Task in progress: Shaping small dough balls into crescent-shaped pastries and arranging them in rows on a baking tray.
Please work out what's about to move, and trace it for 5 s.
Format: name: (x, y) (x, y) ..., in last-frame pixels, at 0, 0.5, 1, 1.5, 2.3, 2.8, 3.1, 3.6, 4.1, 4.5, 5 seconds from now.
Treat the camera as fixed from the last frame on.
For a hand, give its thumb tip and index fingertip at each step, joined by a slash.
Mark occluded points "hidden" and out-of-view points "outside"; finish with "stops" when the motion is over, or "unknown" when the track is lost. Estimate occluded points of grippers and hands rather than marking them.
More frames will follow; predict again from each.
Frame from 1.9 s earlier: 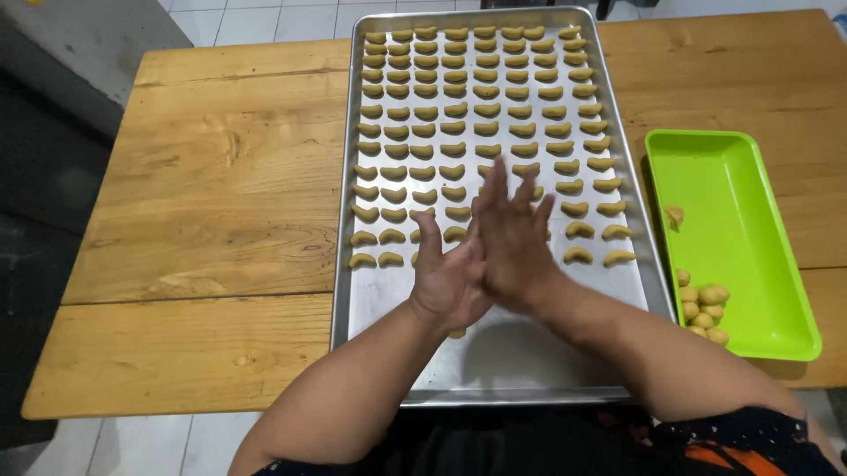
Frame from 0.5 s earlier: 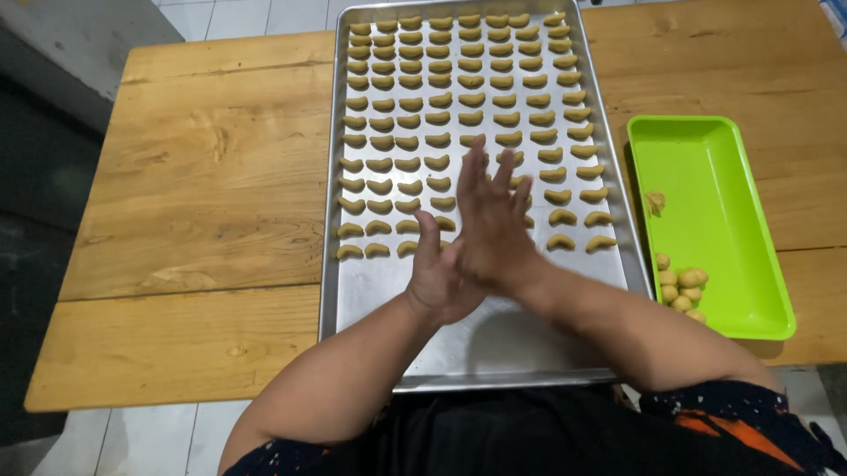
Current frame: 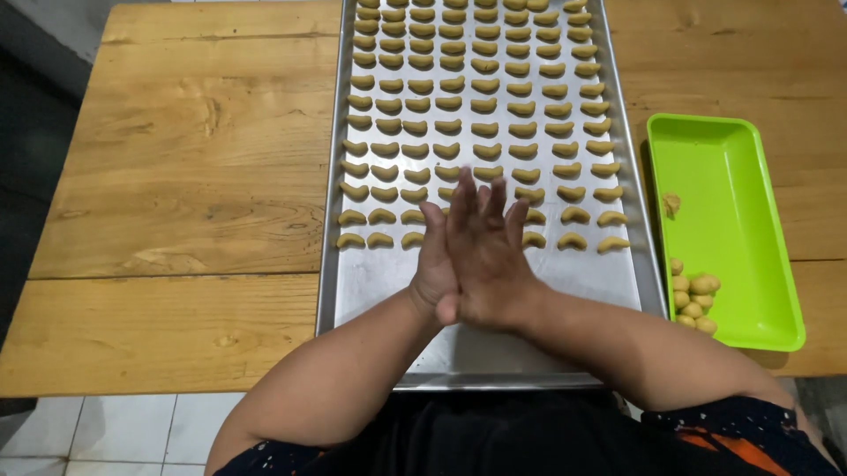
small yellow dough piece: hidden (469, 262) hidden hidden hidden hidden (396, 220) hidden hidden hidden hidden
left hand: (423, 200)/(477, 172) (435, 188)/(501, 184) (350, 187)/(327, 170) (338, 194)/(323, 189) (337, 197)/(325, 201) (340, 197)/(327, 202) (375, 144)/(442, 157) (424, 186)/(513, 158) (423, 182)/(529, 169) (418, 181)/(542, 165) (442, 345)/(480, 184)
right hand: (435, 327)/(458, 190) (448, 292)/(465, 170) (626, 226)/(631, 219) (634, 217)/(637, 216) (633, 192)/(637, 197) (633, 188)/(635, 193) (539, 176)/(566, 129) (484, 218)/(517, 130) (454, 238)/(500, 158) (461, 284)/(507, 154) (455, 278)/(497, 161)

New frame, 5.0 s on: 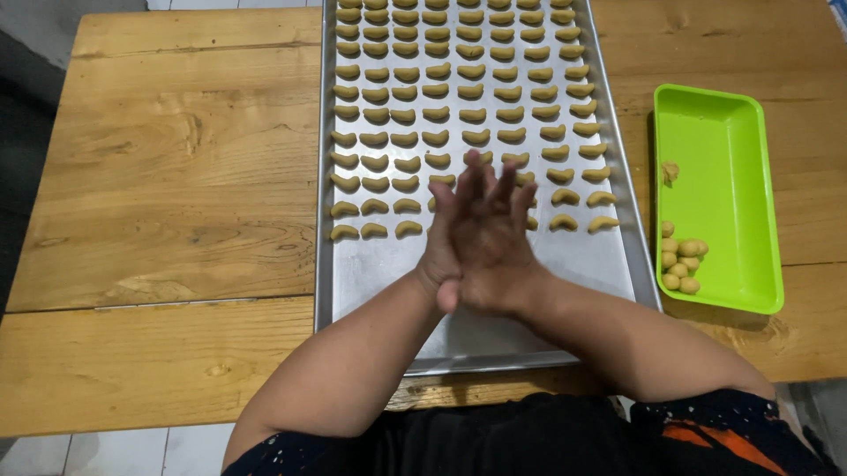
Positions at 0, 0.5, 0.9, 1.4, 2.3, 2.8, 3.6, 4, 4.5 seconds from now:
left hand: (438, 329)/(469, 166) (447, 299)/(465, 169) (418, 174)/(500, 140) (391, 178)/(496, 138) (453, 321)/(476, 161) (433, 251)/(501, 133) (395, 174)/(504, 142) (417, 175)/(492, 145) (392, 174)/(502, 139)
right hand: (447, 264)/(485, 145) (463, 236)/(499, 130) (445, 308)/(464, 172) (449, 240)/(465, 162) (466, 235)/(498, 127) (442, 302)/(471, 168) (441, 300)/(466, 170) (448, 259)/(484, 152) (448, 251)/(477, 157)

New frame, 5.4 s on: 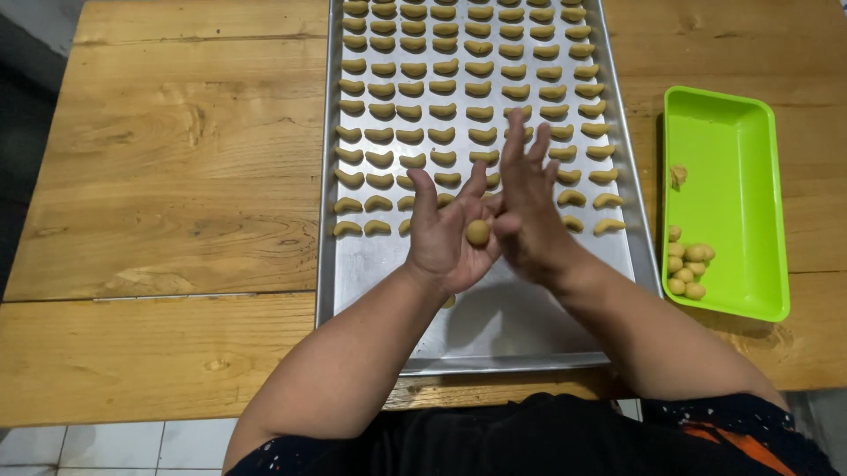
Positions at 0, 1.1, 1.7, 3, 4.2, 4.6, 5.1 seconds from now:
small yellow dough piece: (478, 233) hidden hidden hidden (482, 238) (492, 232) (506, 212)
left hand: (404, 174)/(487, 157) (453, 314)/(482, 168) (403, 188)/(534, 200) (428, 193)/(528, 158) (454, 169)/(467, 135) (481, 182)/(482, 155) (453, 153)/(454, 131)
right hand: (511, 231)/(518, 117) (455, 234)/(492, 146) (477, 227)/(525, 128) (492, 217)/(527, 119) (480, 249)/(475, 223) (484, 233)/(485, 220) (511, 215)/(511, 198)

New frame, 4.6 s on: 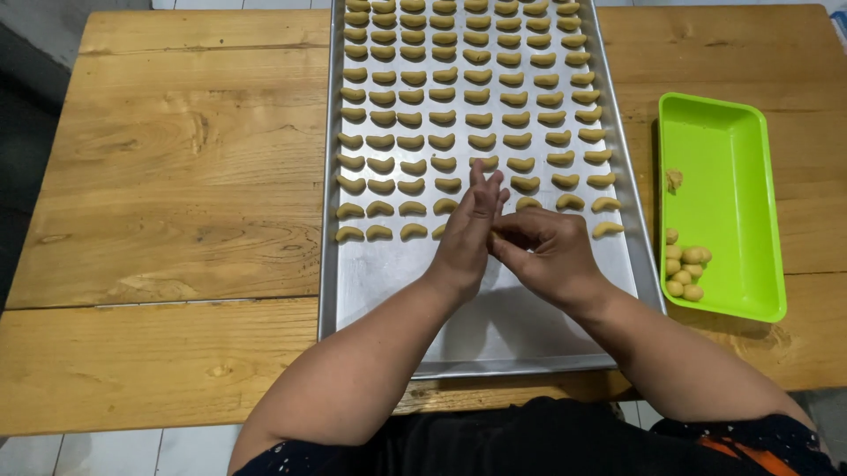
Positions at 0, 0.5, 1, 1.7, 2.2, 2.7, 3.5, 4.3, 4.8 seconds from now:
small yellow dough piece: (492, 237) (506, 217) (488, 248) (490, 248) (486, 248) hidden hidden hidden hidden
small yellow dough piece: (447, 303) (447, 303) (447, 303) (447, 303) (447, 303) (480, 241) hidden (498, 249) (500, 252)
left hand: (482, 186)/(482, 162) (455, 158)/(454, 138) (459, 268)/(456, 263) (463, 264)/(460, 257) (468, 207)/(471, 194) (459, 154)/(486, 161) (475, 174)/(519, 189) (519, 199)/(534, 201) (438, 190)/(538, 186)
right hand: (485, 237)/(486, 224) (511, 220)/(511, 204) (495, 250)/(495, 238) (498, 254)/(497, 243) (468, 302)/(468, 282) (476, 255)/(480, 228) (478, 249)/(470, 236) (684, 176)/(682, 168) (568, 205)/(585, 148)

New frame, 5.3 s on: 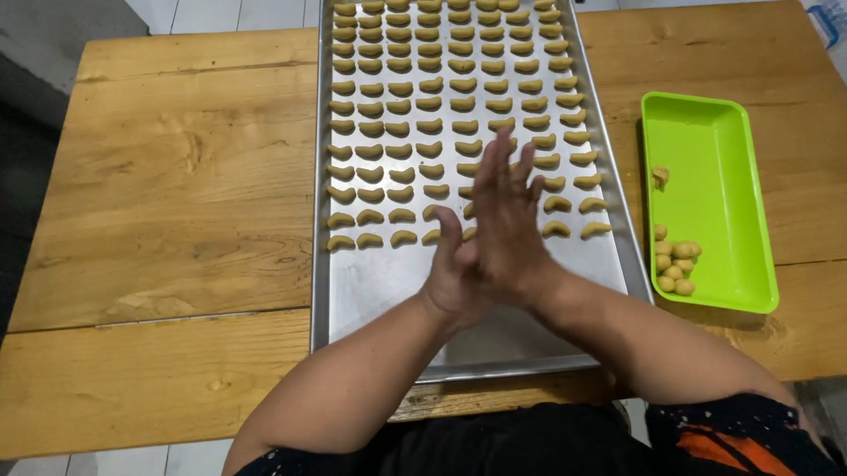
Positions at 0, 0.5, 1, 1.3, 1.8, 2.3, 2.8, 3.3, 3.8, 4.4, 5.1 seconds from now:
left hand: (421, 218)/(531, 181) (411, 196)/(521, 175) (398, 189)/(511, 165) (411, 196)/(516, 174) (411, 210)/(476, 185) (404, 193)/(508, 157) (416, 218)/(496, 194) (406, 187)/(518, 149) (423, 213)/(481, 166) (405, 201)/(515, 162) (427, 217)/(487, 162)
right hand: (448, 283)/(471, 186) (441, 353)/(456, 214) (450, 280)/(461, 187) (437, 350)/(463, 201) (446, 338)/(465, 204) (450, 274)/(484, 177) (480, 253)/(514, 144) (459, 236)/(500, 157) (479, 254)/(509, 147) (434, 247)/(461, 180) (463, 330)/(480, 189)

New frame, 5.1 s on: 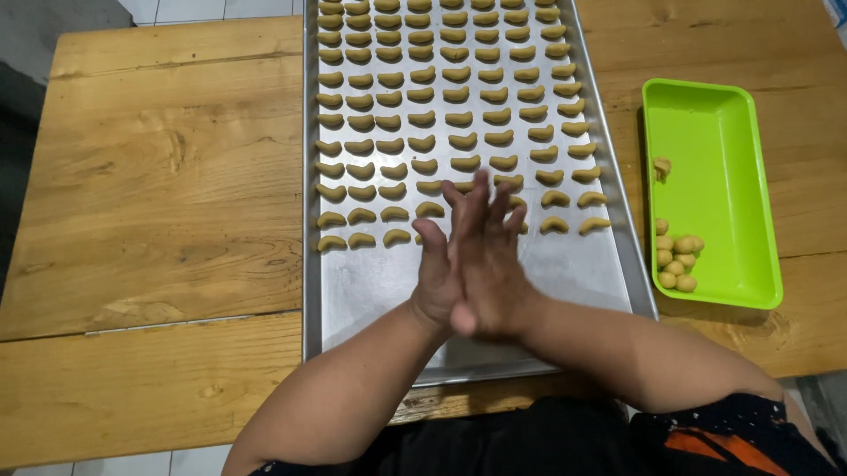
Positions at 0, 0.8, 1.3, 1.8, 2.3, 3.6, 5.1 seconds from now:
small yellow dough piece: hidden hidden (471, 256) (479, 261) (494, 259) (517, 253) (505, 257)
small yellow dough piece: hidden hidden hidden hidden (421, 295) hidden (455, 248)
left hand: (417, 224)/(480, 162) (449, 242)/(492, 140) (395, 211)/(481, 181) (422, 204)/(464, 170) (457, 212)/(477, 184) (402, 180)/(420, 168) (398, 176)/(488, 172)
right hand: (456, 341)/(473, 192) (441, 256)/(490, 156) (537, 239)/(492, 130) (469, 275)/(468, 246) (494, 266)/(486, 246) (523, 257)/(521, 241) (506, 207)/(465, 173)

